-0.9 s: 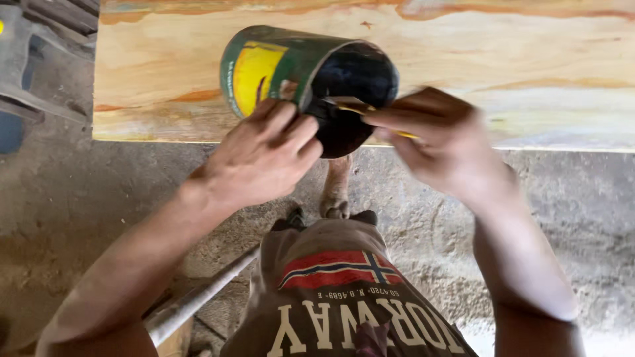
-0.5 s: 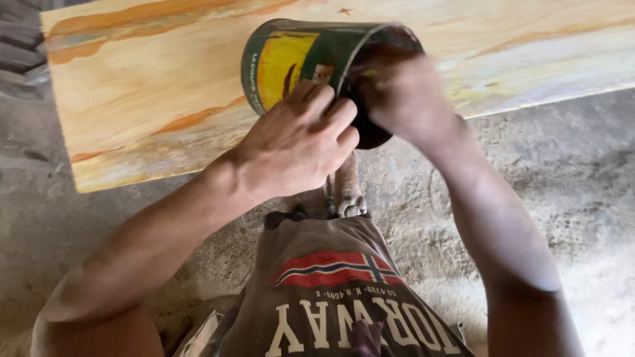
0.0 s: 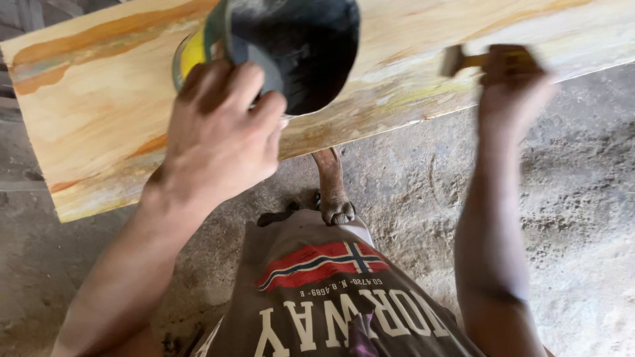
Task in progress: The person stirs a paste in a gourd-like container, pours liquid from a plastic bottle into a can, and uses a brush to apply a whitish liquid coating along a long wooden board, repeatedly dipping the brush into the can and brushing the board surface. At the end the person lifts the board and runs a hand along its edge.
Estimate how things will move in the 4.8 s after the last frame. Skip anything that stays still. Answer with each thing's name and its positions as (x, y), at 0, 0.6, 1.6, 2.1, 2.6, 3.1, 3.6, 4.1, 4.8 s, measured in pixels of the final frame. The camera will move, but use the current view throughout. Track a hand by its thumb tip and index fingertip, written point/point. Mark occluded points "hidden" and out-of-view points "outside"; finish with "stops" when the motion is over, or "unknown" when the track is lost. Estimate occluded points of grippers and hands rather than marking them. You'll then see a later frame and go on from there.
green and yellow tin can: (273, 55) (169, 59) (36, 70) outside outside outside outside outside outside
yellow-handled paintbrush: (478, 61) (512, 45) (404, 129) (351, 175) (258, 198) (215, 216) (45, 253) outside outside
left hand: (272, 117)/(267, 108) (173, 147)/(158, 140) (31, 160)/(18, 156) outside outside outside outside outside outside
right hand: (502, 41)/(485, 48) (531, 35)/(511, 42) (427, 134)/(425, 129) (372, 192)/(372, 185) (283, 209)/(289, 203) (232, 221)/(236, 214) (72, 257)/(61, 250) (24, 214)/(27, 207) (19, 84)/(23, 81)

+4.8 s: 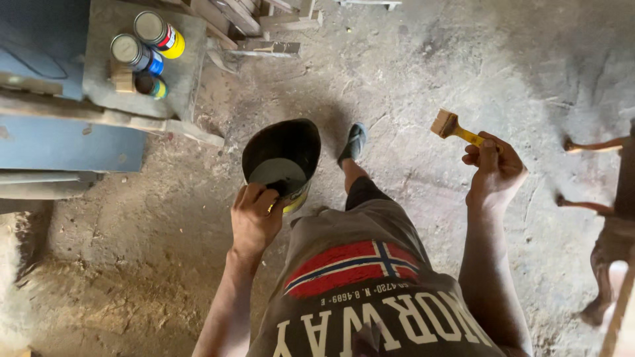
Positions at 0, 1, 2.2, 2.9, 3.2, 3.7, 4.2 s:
green and yellow tin can: (281, 164) (332, 64) (334, 63) (334, 63) hidden hidden hidden
yellow-handled paintbrush: (464, 134) (354, 62) (341, 59) (341, 59) hidden hidden hidden
left hand: (284, 201)/(277, 198) (326, 94)/(327, 87) (344, 87)/(352, 72) (474, 125)/(473, 124) (603, 133)/(582, 144) outside/(617, 186) outside
right hand: (489, 142)/(483, 134) (355, 70)/(354, 71) (354, 125)/(362, 129) (451, 258)/(460, 261) (487, 301)/(485, 295) (566, 334)/(562, 321) (598, 236)/(565, 216)

